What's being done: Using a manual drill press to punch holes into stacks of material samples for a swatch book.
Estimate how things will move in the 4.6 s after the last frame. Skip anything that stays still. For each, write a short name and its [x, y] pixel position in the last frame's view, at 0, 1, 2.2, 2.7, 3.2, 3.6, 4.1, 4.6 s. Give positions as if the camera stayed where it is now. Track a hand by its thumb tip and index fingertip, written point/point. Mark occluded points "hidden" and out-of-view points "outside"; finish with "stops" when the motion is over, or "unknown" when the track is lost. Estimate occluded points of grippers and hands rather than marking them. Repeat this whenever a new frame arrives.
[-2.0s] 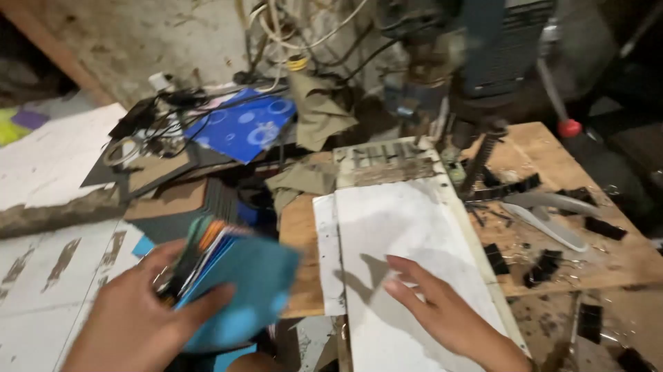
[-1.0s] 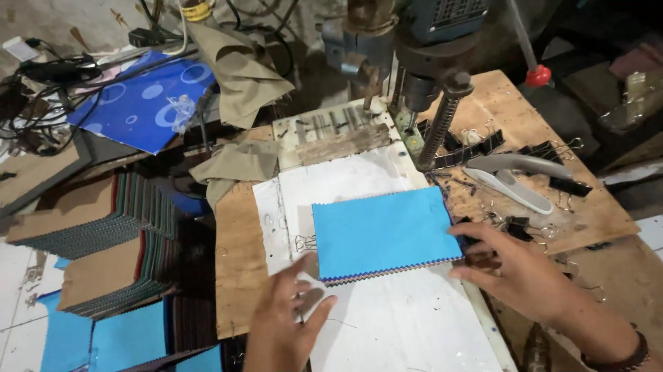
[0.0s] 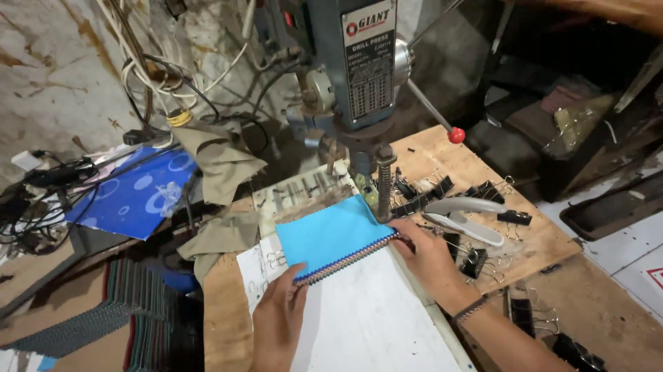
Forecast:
clipped stack of blue fabric swatches: [334, 239] [342, 227] [335, 227] [334, 229] stops
drill press feed handle with red knobs: [432, 107] [432, 107] [432, 107] [432, 107] [475, 55] [456, 100] [434, 108] [428, 108]
left hand: [302, 289]/[302, 265] [318, 267]/[306, 248] [365, 260]/[334, 217] [386, 244]/[355, 200] stops
right hand: [391, 245]/[387, 225] [397, 237]/[397, 217] [394, 240]/[399, 222] unknown

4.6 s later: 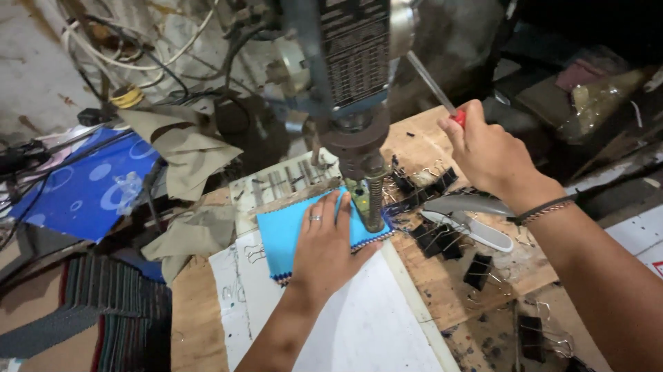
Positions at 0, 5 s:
drill press feed handle with red knobs: [435, 87] outside
left hand: [378, 248]/[346, 198] [356, 217]/[346, 195]
right hand: [441, 121]/[455, 121] outside

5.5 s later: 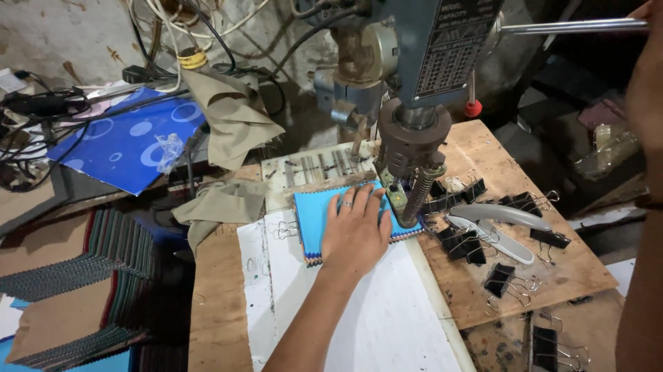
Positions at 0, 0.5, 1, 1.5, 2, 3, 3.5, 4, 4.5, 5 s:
drill press feed handle with red knobs: [573, 27] [573, 31] [573, 33] [572, 34] [572, 39] [570, 43] [569, 44] stops

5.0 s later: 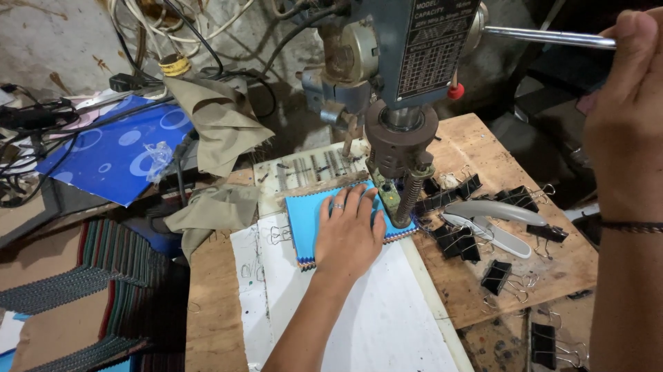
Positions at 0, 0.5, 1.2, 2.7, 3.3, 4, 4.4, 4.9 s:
drill press feed handle with red knobs: [553, 36] [552, 39] [552, 42] [549, 46] [547, 50] [545, 47] [545, 49] [535, 60]
right hand: [634, 26]/[605, 41] [635, 29]/[606, 44] [629, 36]/[605, 46] [626, 43]/[604, 52] [618, 54]/[599, 59] [586, 28]/[590, 93] [583, 23]/[561, 81] [582, 32]/[571, 101]

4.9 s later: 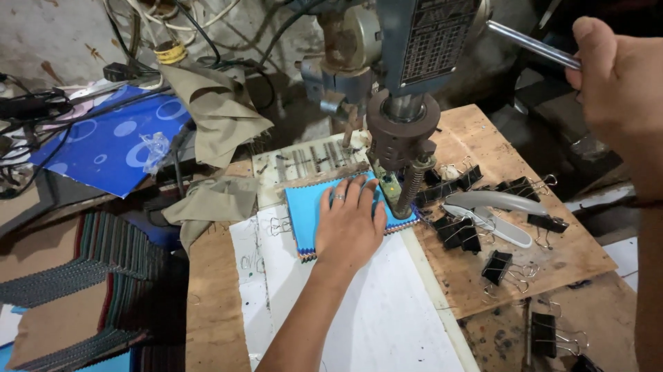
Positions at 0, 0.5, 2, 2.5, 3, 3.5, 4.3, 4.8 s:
drill press feed handle with red knobs: [539, 48] [536, 52] [530, 57] [527, 59] [525, 61] [523, 61] [522, 63] [518, 64]
right hand: [588, 18]/[574, 90] [589, 31]/[566, 92] [582, 40]/[554, 98] [578, 45]/[550, 101] [575, 48]/[542, 104] [573, 53]/[542, 102] [571, 58]/[543, 107] [563, 61]/[531, 107]

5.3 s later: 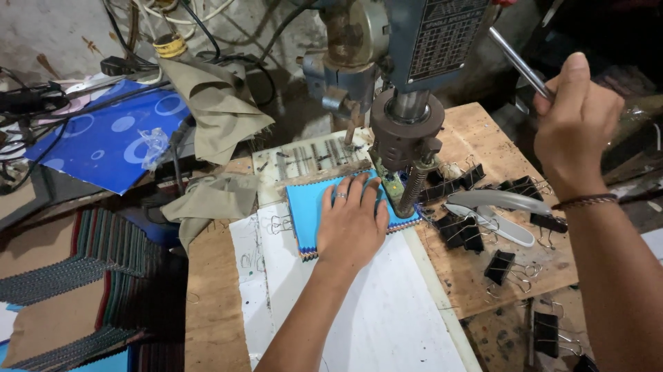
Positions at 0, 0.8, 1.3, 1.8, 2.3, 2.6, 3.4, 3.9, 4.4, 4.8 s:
drill press feed handle with red knobs: [522, 65] [517, 69] [516, 68] [513, 70] [510, 70] [509, 70] [506, 71] [504, 72] stops
right hand: [578, 60]/[535, 118] [574, 68]/[523, 120] [570, 71]/[519, 119] [565, 73]/[517, 119] [561, 76]/[514, 117] [557, 77]/[512, 120] [550, 82]/[509, 111] [546, 83]/[504, 110] [544, 83]/[498, 108] [541, 83]/[495, 108]

